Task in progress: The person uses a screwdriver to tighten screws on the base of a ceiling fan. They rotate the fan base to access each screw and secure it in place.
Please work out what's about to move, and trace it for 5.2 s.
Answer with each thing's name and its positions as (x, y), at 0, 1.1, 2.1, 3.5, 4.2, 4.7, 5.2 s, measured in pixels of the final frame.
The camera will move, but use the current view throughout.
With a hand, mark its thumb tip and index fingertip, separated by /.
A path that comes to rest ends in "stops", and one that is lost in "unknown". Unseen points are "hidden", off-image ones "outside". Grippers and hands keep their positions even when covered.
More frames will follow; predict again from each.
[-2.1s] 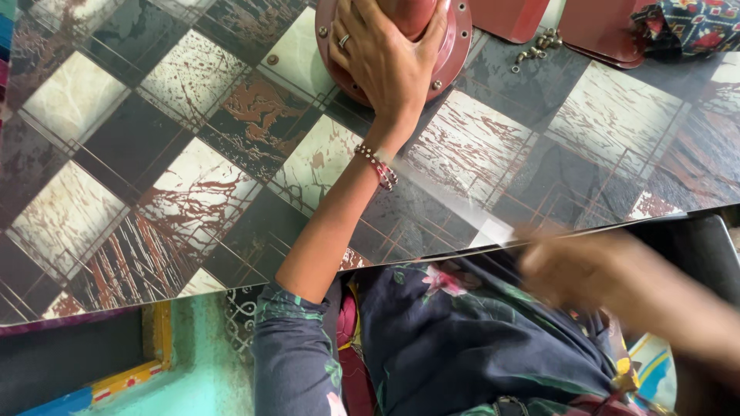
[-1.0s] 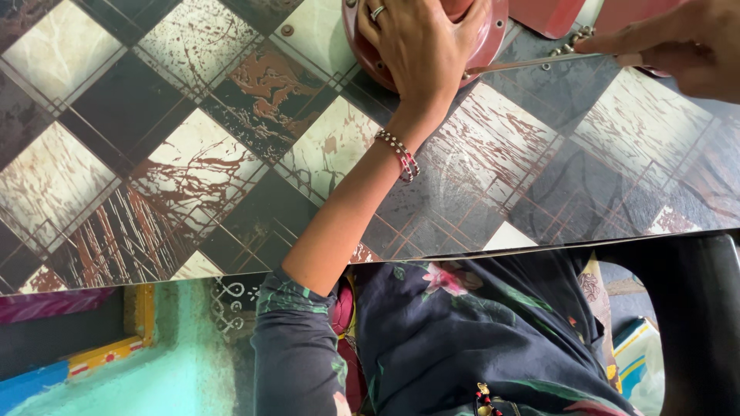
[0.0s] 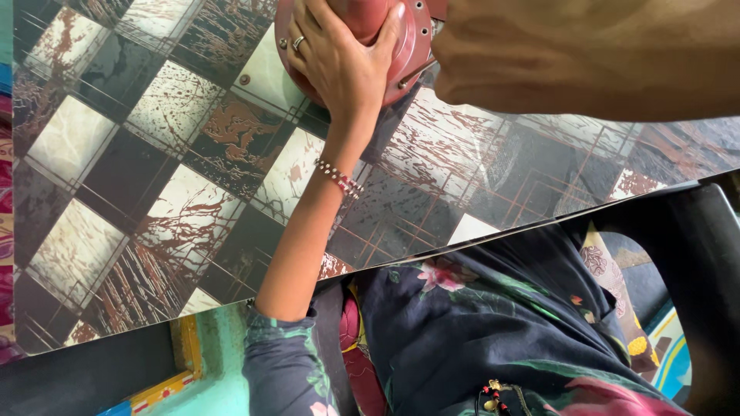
green-handled screwdriver: (425, 67) (499, 13) (482, 42) hidden hidden (478, 6) (459, 17)
left hand: (399, 11)/outside (442, 70)/(458, 47) (403, 83)/(409, 76) (435, 71)/(449, 68) (431, 56)/(444, 31) (435, 58)/(449, 30) (439, 44)/(447, 45)
right hand: (518, 42)/(524, 43) (562, 17)/(587, 49) (431, 71)/(452, 72) unknown

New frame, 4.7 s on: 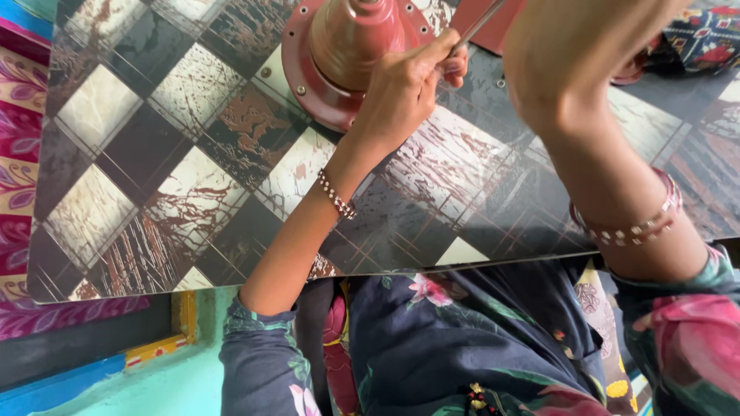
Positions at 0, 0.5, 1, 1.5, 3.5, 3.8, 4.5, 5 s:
red ceiling fan motor with downrod: (356, 52) (356, 52) (356, 52) (356, 52) (328, 67) (320, 51) (294, 58) (313, 36)
green-handled screwdriver: (486, 16) (467, 26) (470, 29) (473, 32) (478, 5) outside (518, 8) (519, 20)
left hand: (448, 63)/(463, 36) (452, 50)/(460, 52) (449, 66)/(472, 70) (459, 53)/(470, 54) (369, 50)/(344, 15) (365, 47)/outside (341, 42)/(324, 23) (358, 46)/outside
right hand: outside outside/(596, 5) unknown

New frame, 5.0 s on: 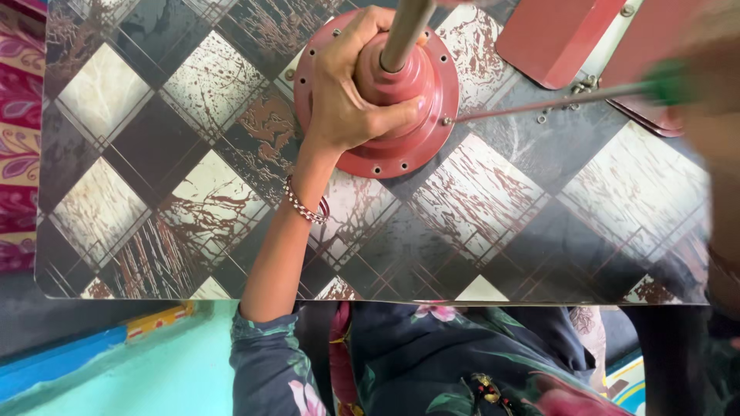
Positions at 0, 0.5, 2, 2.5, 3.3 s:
red ceiling fan motor with downrod: (379, 92) (385, 108) (369, 116) stops
green-handled screwdriver: (595, 96) (527, 242) (462, 211) stops
small metal screw: (446, 120) (446, 120) (433, 131) stops
left hand: (422, 100)/(412, 41) (411, 87)/(398, 31) (413, 102)/(398, 49) (408, 99)/(387, 50) (408, 98)/(386, 44)
right hand: (568, 125)/(588, 122) (403, 285)/(421, 276) (441, 133)/(442, 125) (435, 130)/(449, 123) (444, 129)/(451, 116)

